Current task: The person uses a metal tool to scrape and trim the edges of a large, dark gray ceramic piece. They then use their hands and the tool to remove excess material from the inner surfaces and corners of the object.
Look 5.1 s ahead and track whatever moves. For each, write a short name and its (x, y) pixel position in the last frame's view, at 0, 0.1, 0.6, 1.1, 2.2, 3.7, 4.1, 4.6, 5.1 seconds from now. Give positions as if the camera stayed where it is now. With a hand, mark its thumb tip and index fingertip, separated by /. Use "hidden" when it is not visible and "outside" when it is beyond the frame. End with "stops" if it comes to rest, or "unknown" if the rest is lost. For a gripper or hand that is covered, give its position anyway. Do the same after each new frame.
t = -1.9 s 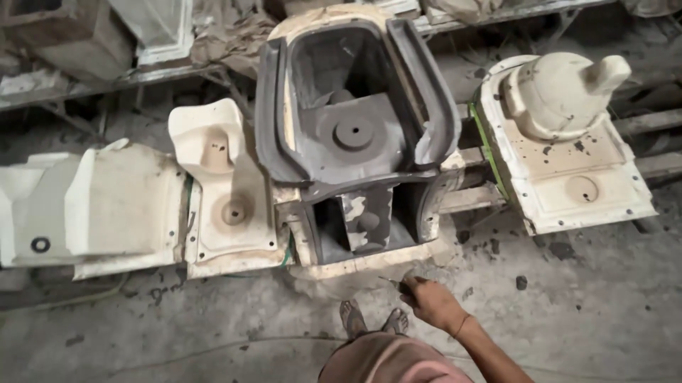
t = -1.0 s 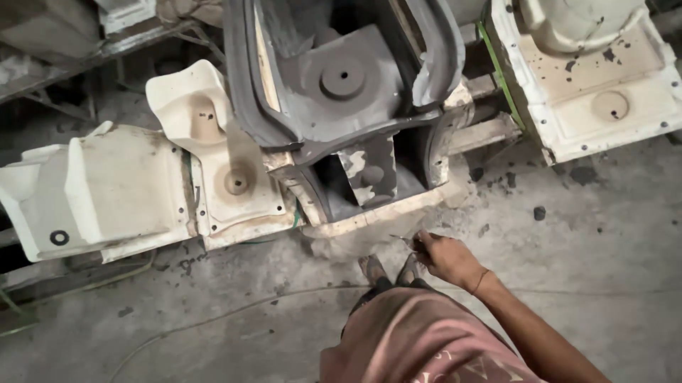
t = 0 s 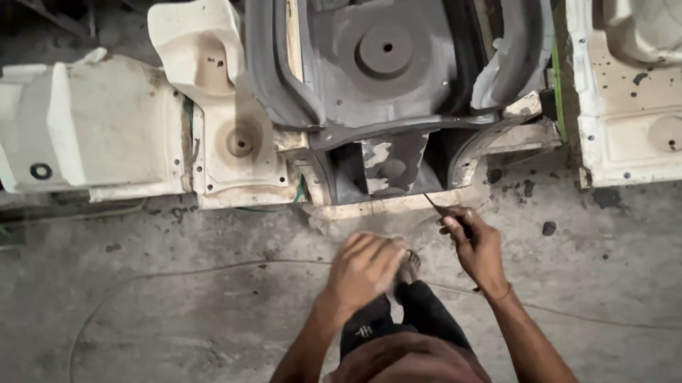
flat metal trimming tool with a narrow tip: (448, 213) (455, 204) (457, 148) (468, 128) (458, 147) (441, 166) (415, 161) (432, 146) (437, 141)
left hand: (403, 254)/(404, 246) (397, 244)/(398, 234) (408, 172)/(405, 162) (411, 147)/(411, 138) (445, 145)/(442, 136) (429, 155)/(432, 150) (400, 154)/(404, 147) (392, 197)/(394, 194) (392, 210)/(393, 207)
right hand: (447, 219)/(447, 212) (454, 207)/(454, 202) (457, 152)/(459, 148) (467, 129)/(468, 131) (459, 148)/(454, 149) (454, 159)/(435, 163) (417, 157)/(415, 150) (434, 144)/(447, 125) (441, 135)/(455, 119)

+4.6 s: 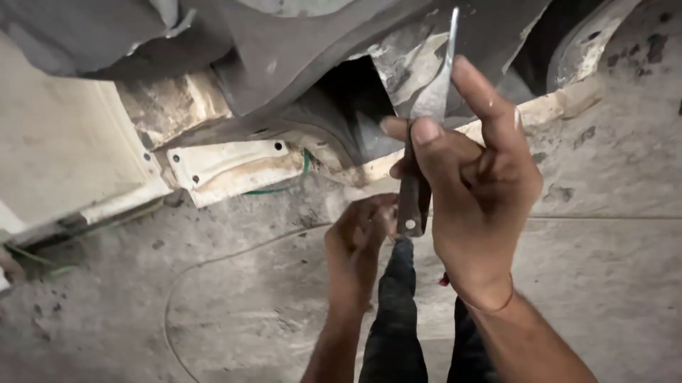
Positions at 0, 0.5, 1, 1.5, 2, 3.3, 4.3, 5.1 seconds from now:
flat metal trimming tool with a narrow tip: (423, 130) (436, 111) (429, 111) (391, 192) (442, 177) (419, 127) (447, 133) hidden
left hand: (382, 210)/(389, 197) (389, 225)/(393, 214) (386, 227)/(388, 215) (374, 220)/(384, 213) (383, 181)/(389, 166) (338, 123)/(386, 81) (370, 89)/(394, 75) (357, 91)/(388, 73)
right hand: (426, 127)/(456, 65) (444, 97)/(477, 41) (439, 97)/(464, 48) (399, 189)/(398, 146) (440, 185)/(441, 164) (414, 146)/(410, 108) (454, 154)/(438, 132) (477, 145)/(460, 113)

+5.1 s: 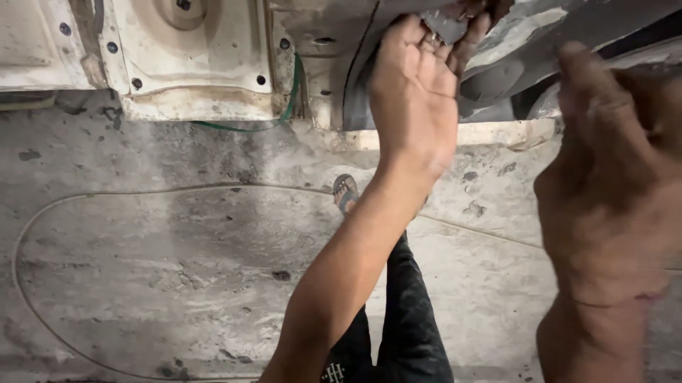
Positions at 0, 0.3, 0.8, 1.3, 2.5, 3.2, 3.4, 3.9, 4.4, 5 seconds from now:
flat metal trimming tool with a narrow tip: hidden hidden (570, 58) hidden hidden (524, 119) (524, 117) (524, 127) (547, 106) (428, 112)
small gray clay scrap: (445, 23) (443, 21) (450, 21) (424, 39) (421, 35) (450, 40) (450, 38) (448, 32) (447, 27) (418, 56)
left hand: (406, 27)/(446, 15) (401, 25)/(441, 11) (408, 25)/(449, 17) (396, 29)/(427, 25) (389, 25)/(420, 16) (439, 24)/(461, 31) (461, 23)/(464, 25) (492, 23)/(471, 24) (440, 39)/(439, 16) (408, 69)/(410, 35)
right hand: (568, 115)/(569, 72) (585, 134)/(570, 99) (590, 113)/(583, 74) (533, 119)/(499, 102) (520, 105)/(505, 99) (526, 129)/(514, 108) (528, 127)/(514, 103) (530, 137)/(517, 111) (544, 126)/(538, 108) (446, 107)/(442, 107)

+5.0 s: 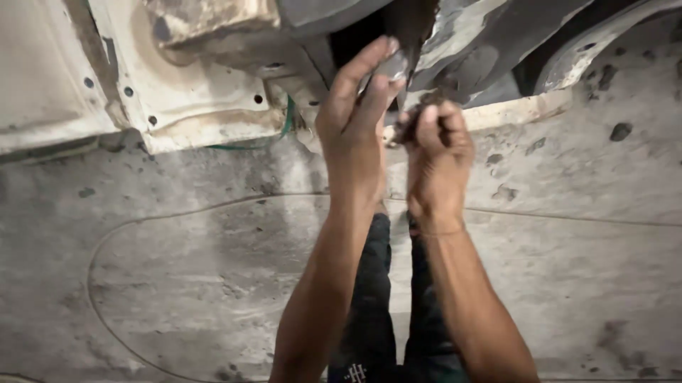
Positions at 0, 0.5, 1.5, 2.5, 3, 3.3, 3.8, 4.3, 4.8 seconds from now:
flat metal trimming tool with a narrow tip: (413, 117) (370, 87) (354, 70) (423, 201) (386, 170) (423, 121) (419, 63) (411, 73) (408, 70)
small gray clay scrap: (390, 68) (360, 170) (342, 161) hidden hidden hidden hidden hidden hidden
left hand: (381, 81)/(383, 49) (352, 175)/(350, 152) (321, 175)/(323, 149) (333, 163)/(329, 145) (401, 199)/(391, 187) (408, 201)/(410, 194) (372, 172)/(379, 178) (360, 155)/(377, 160) (342, 158)/(354, 165)
right hand: (430, 111)/(426, 111) (387, 75)/(378, 79) (374, 61)/(364, 63) (410, 223)/(399, 211) (403, 175)/(406, 156) (422, 134)/(411, 123) (421, 69)/(412, 73) (429, 74)/(429, 68) (405, 86)/(408, 72)

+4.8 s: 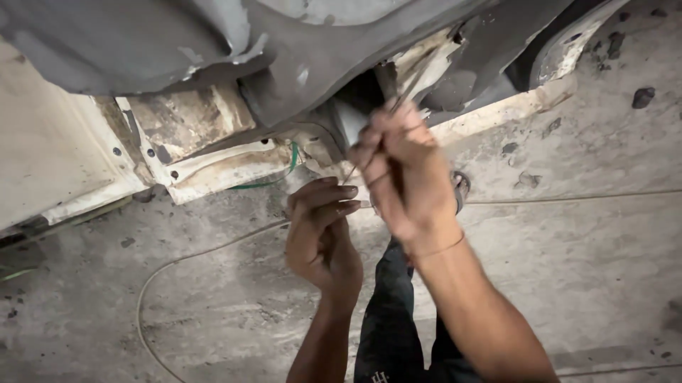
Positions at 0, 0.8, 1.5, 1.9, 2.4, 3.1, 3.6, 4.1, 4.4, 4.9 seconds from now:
flat metal trimming tool with a narrow tip: (393, 110) (396, 117) (364, 123) (380, 117) (374, 116) (440, 153) (580, 88) (583, 72) (582, 72) (589, 80)
left hand: (342, 199)/(353, 206) (357, 194)/(364, 185) (310, 222)/(315, 221) (307, 228)/(310, 222) (316, 232)/(317, 232) (323, 227)/(323, 221) (399, 139)/(388, 119) (408, 114)/(396, 99) (405, 116)/(396, 102) (397, 115)/(390, 104)
right hand: (394, 124)/(394, 112) (401, 134)/(402, 135) (371, 118)/(368, 122) (376, 118)/(367, 124) (393, 107)/(377, 119) (455, 162)/(448, 156) (570, 94)/(573, 101) (580, 86)/(577, 84) (581, 74)/(577, 83) (592, 97)/(589, 90)

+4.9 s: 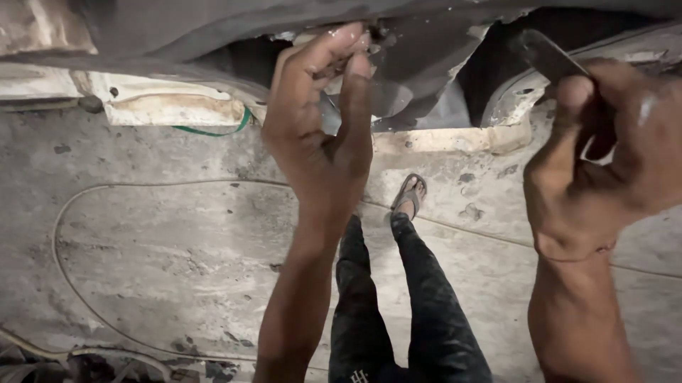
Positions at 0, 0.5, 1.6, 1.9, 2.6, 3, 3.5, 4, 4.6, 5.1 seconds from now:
flat metal trimming tool with a narrow tip: (578, 80) (538, 51) (489, 61) (477, 63) (501, 53) (513, 45) hidden hidden (440, 65) hidden
larger flat gray clay piece: hidden hidden hidden hidden hidden hidden hidden (340, 121) (358, 187) (379, 121)
left hand: (359, 63)/(353, 45) (360, 64)/(352, 48) (336, 79)/(339, 50) (350, 85)/(327, 44) (411, 171)/(399, 158) (387, 158)/(381, 146) (335, 125)/(347, 96) (351, 122)/(333, 103) (350, 182)/(346, 170) (403, 121)/(368, 82)
right hand: (575, 100)/(573, 92) (544, 74)/(545, 74) (464, 94)/(464, 93) (486, 103)/(480, 101) (522, 91)/(508, 70) (456, 67)/(461, 74) (487, 98)/(460, 102) (419, 157)/(401, 151) (470, 74)/(464, 78) (447, 109)/(430, 104)

